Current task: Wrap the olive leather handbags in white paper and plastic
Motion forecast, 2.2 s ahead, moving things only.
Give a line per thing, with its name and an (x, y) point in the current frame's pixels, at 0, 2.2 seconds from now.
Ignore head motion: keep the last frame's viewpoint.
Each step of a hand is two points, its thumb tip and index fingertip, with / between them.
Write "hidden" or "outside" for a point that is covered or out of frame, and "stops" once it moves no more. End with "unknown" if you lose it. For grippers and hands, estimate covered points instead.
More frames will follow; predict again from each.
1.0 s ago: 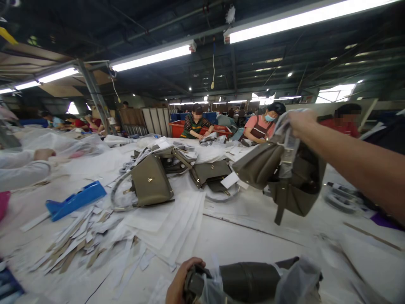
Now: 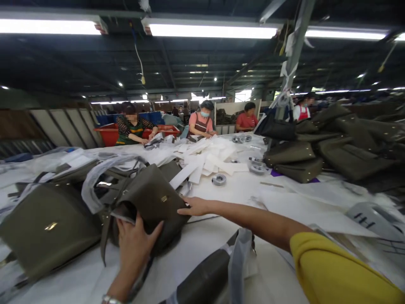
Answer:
olive handbag with gold clasp: (149, 207) (144, 193)
left hand: (160, 217)/(138, 205) (128, 221)/(141, 209)
right hand: (179, 213)/(176, 196) (236, 183)/(227, 175)

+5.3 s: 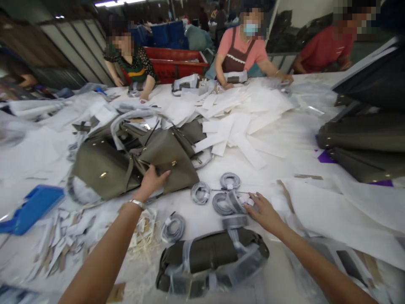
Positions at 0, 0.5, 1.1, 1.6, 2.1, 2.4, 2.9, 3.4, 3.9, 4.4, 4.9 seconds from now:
coiled strap in plastic: (237, 202) (228, 212) hidden hidden hidden hidden hidden hidden hidden hidden hidden
brown hang tag with string: (116, 293) (116, 293) outside outside outside outside outside outside outside outside outside
left hand: (170, 171)/(159, 164) (126, 207)/(127, 196) outside/(133, 294) outside outside outside unknown

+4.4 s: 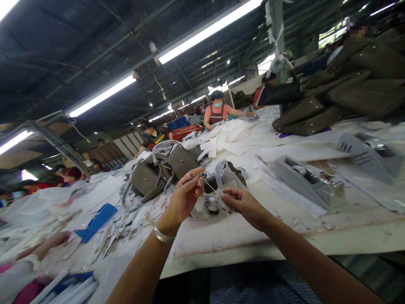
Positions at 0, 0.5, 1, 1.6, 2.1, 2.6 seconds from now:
brown hang tag with string: (218, 199) (211, 196) (215, 231) (195, 209) (196, 208) (192, 201)
left hand: (199, 179)/(201, 170) (211, 182)/(217, 177) (191, 180)/(194, 177) (192, 185)/(199, 179) (191, 185)/(191, 185) (178, 180)/(179, 184)
right hand: (221, 197)/(217, 195) (213, 202)/(213, 180) (199, 210)/(199, 217) (189, 189)/(189, 193) (188, 192)/(190, 193) unknown

